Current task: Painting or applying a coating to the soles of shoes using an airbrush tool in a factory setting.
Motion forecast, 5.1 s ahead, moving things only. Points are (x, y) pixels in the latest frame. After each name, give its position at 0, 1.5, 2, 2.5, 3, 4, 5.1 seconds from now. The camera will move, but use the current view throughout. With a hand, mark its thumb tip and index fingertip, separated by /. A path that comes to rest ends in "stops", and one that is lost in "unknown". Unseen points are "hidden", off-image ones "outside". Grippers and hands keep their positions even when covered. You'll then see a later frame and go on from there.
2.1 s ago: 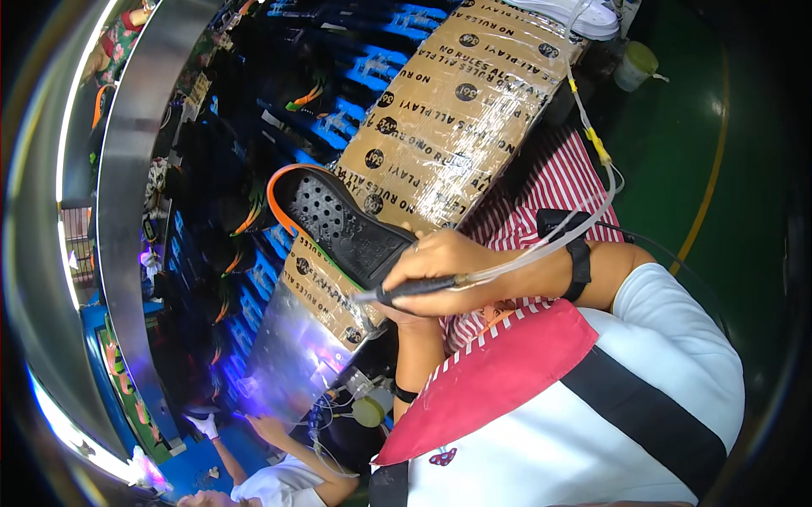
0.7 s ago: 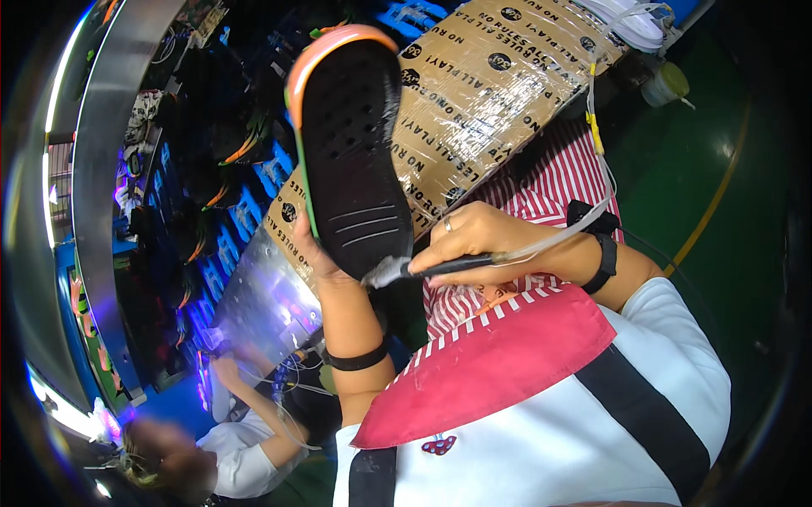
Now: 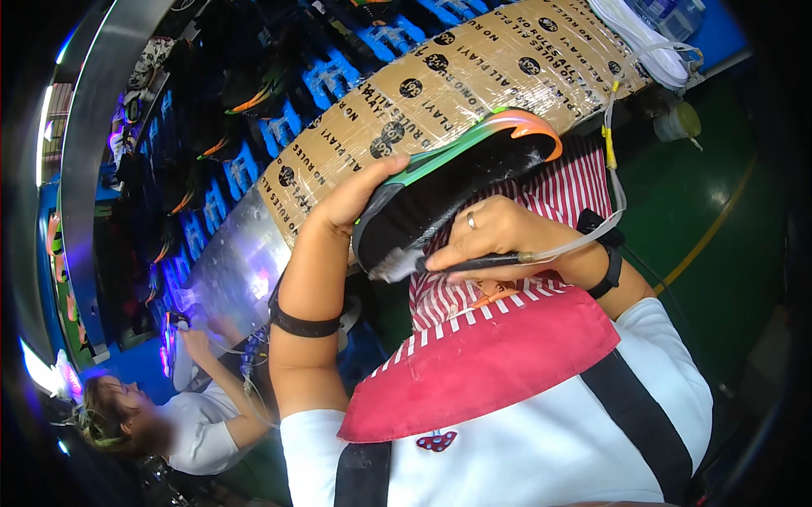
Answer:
glue brush with feed tube: (454, 262) (487, 176) (515, 137) (494, 147) (532, 79) (525, 88) (520, 82)
black sole with orange-green trim: (450, 188) (431, 186) (415, 190) (383, 165) (324, 157) (61, 115) (69, 120)
black sole with orange-green trim: hidden hidden hidden hidden (46, 228) (46, 228) (33, 203)
left hand: (401, 153)/(420, 157) (383, 180)/(420, 179) (374, 189)/(409, 180) (317, 185)/(363, 161) (287, 218)/(235, 201) unknown
right hand: (461, 285)/(443, 272) (478, 185)/(470, 174) (502, 143)/(500, 130) (489, 160)/(484, 141) (533, 81)/(532, 73) (532, 90)/(528, 82) (526, 89)/(522, 81)

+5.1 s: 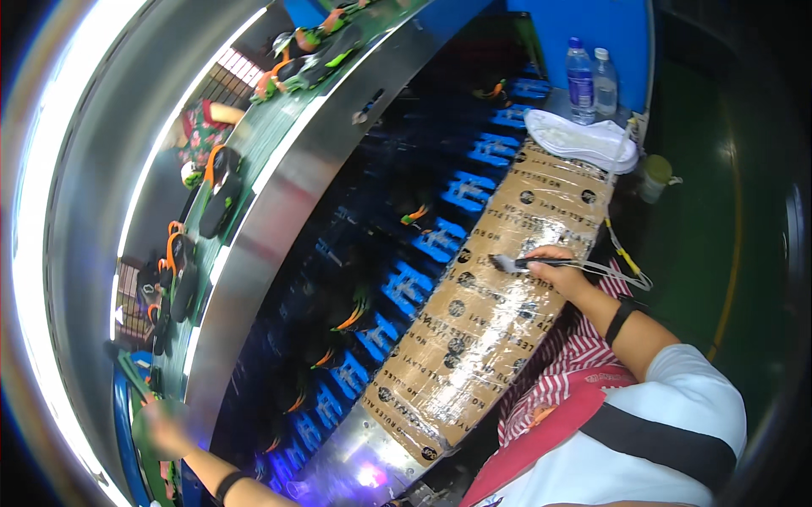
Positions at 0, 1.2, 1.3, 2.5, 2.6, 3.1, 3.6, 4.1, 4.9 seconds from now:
glue brush with feed tube: (527, 262) (554, 295) (555, 295) (509, 384) (513, 407) (516, 407) (517, 400) (521, 414) (527, 407)
black sole with orange-green trim: (133, 378) (464, 354) (465, 355) (476, 353) (466, 352) (446, 352) (428, 377) (413, 376) (466, 344)
left hand: (154, 409)/(154, 416) (452, 379)/(480, 359) (456, 379)/(482, 358) (477, 386)/(500, 362) (475, 388)/(500, 367) (457, 385)/(481, 363) (435, 398)/(456, 363) (419, 410)/(448, 365) (441, 384)/(457, 364)
right hand: (532, 266)/(528, 260) (556, 301)/(545, 289) (557, 301)/(546, 289) (513, 385)/(502, 376) (514, 403)/(501, 394) (514, 410)/(505, 401) (520, 414)/(510, 407) (524, 425)/(509, 421) (532, 419)/(515, 416)

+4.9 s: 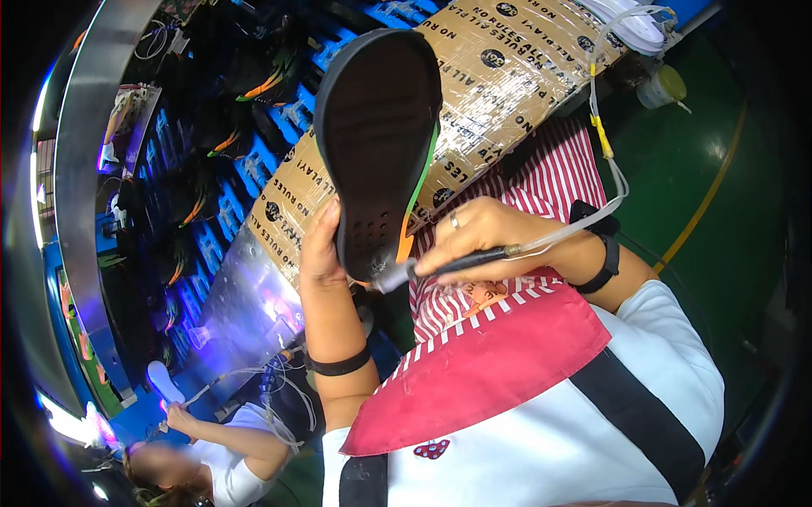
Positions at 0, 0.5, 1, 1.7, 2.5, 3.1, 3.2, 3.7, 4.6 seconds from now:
glue brush with feed tube: (447, 265) (445, 261) (459, 268) (469, 178) (403, 188) (406, 223) (407, 199) (406, 258) (425, 244)
black sole with orange-green trim: (377, 152) (439, 178) (399, 172) (356, 207) (408, 212) (399, 178) (395, 188) (333, 174) (300, 189)
left hand: (333, 204)/(361, 180) (381, 192)/(403, 182) (350, 185)/(376, 178) (312, 242)/(354, 194) (347, 255)/(399, 207) (287, 313)/(323, 234) (290, 313)/(323, 226) (331, 229)/(372, 169) (298, 253)/(331, 172)
right hand: (451, 285)/(428, 274) (447, 275)/(424, 269) (462, 279)/(444, 271) (462, 197)/(449, 173) (397, 181)/(395, 163) (400, 228)/(389, 207) (402, 218)/(392, 192) (404, 256)/(391, 242) (420, 267)/(404, 250)

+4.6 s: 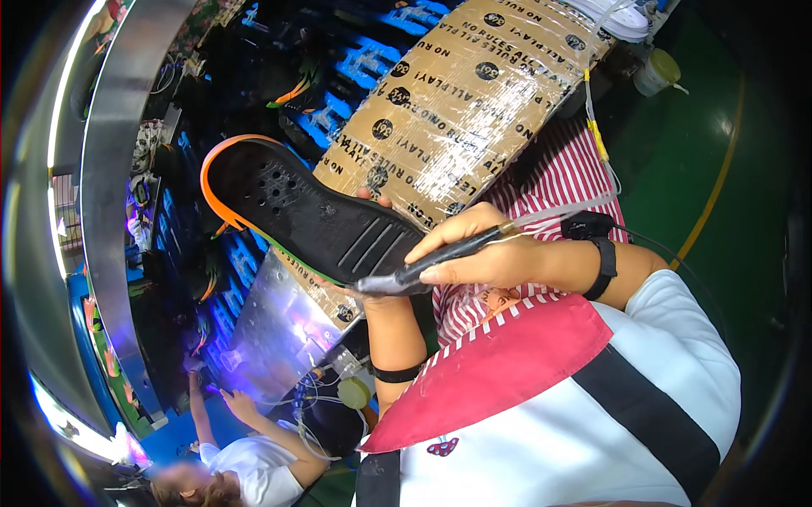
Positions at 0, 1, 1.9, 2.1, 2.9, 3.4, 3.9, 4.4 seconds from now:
glue brush with feed tube: (434, 260) (439, 282) (455, 296) (443, 296) (458, 300) (465, 286) (464, 290) (465, 187)
black sole with orange-green trim: (315, 218) (303, 219) (370, 185) (369, 180) (435, 222) (430, 234) (404, 240) (403, 238)
left hand: (317, 277)/(342, 200) (293, 290)/(314, 204) (304, 234)/(356, 189) (306, 231)/(363, 188) (366, 205)/(396, 200) (376, 197)/(399, 205) (350, 211)/(376, 211) (354, 232)/(388, 224)
right hand: (431, 282)/(415, 268) (440, 303)/(420, 286) (460, 309)/(437, 300) (446, 309)/(427, 299) (473, 310)/(448, 307) (479, 300)/(452, 296) (483, 305)/(456, 294) (459, 198)/(451, 186)

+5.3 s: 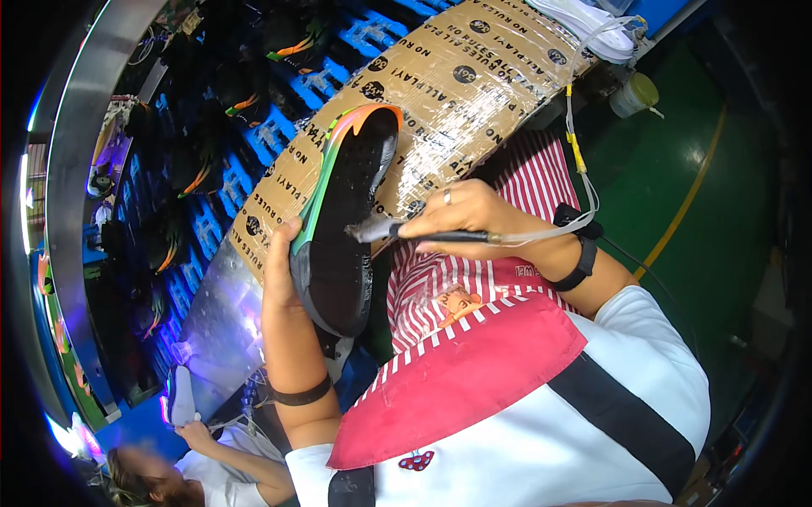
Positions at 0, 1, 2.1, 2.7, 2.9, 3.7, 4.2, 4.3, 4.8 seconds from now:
glue brush with feed tube: (422, 233) (430, 229) (469, 109) (460, 96) stops
black sole with orange-green trim: (343, 222) (341, 223) (299, 211) (60, 237) hidden hidden hidden hidden hidden
black sole with orange-green trim: hidden hidden (40, 253) (40, 253) (40, 253) (40, 253) (42, 248) (44, 251) (31, 229)
left hand: (292, 219)/(319, 204) (293, 231)/(327, 210) (242, 286)/(248, 247) (87, 404)/(62, 365) unknown
right hand: (426, 253)/(409, 238) (430, 251)/(414, 232) (462, 120)/(456, 103) (461, 97)/(456, 90) (465, 99)/(458, 90) (467, 99)/(460, 91) (473, 100)/(468, 92) (473, 99)/(467, 91) (465, 98)/(461, 91)

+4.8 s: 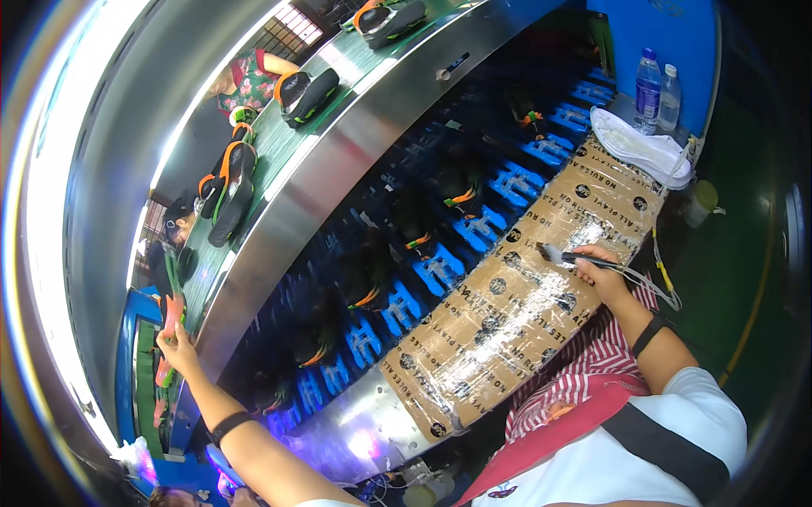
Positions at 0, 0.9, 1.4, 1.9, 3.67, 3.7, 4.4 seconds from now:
glue brush with feed tube: (575, 257) (591, 282) (604, 292) (568, 341) (538, 383) (540, 384) (535, 392)
black sole with orange-green trim: (167, 285) (455, 348) (479, 335) (498, 341) (458, 346) (457, 346) (439, 346)
left hand: (177, 321)/(171, 328) (445, 405)/(443, 389) (473, 357)/(498, 333) (494, 356)/(520, 336) (461, 368)/(489, 336) (459, 367)/(488, 336) (436, 379)/(475, 339)
right hand: (578, 260)/(573, 253) (598, 285)/(590, 277) (607, 294)/(600, 285) (565, 349)/(561, 338) (536, 403)/(531, 390) (536, 401)/(531, 389) (538, 411)/(526, 399)

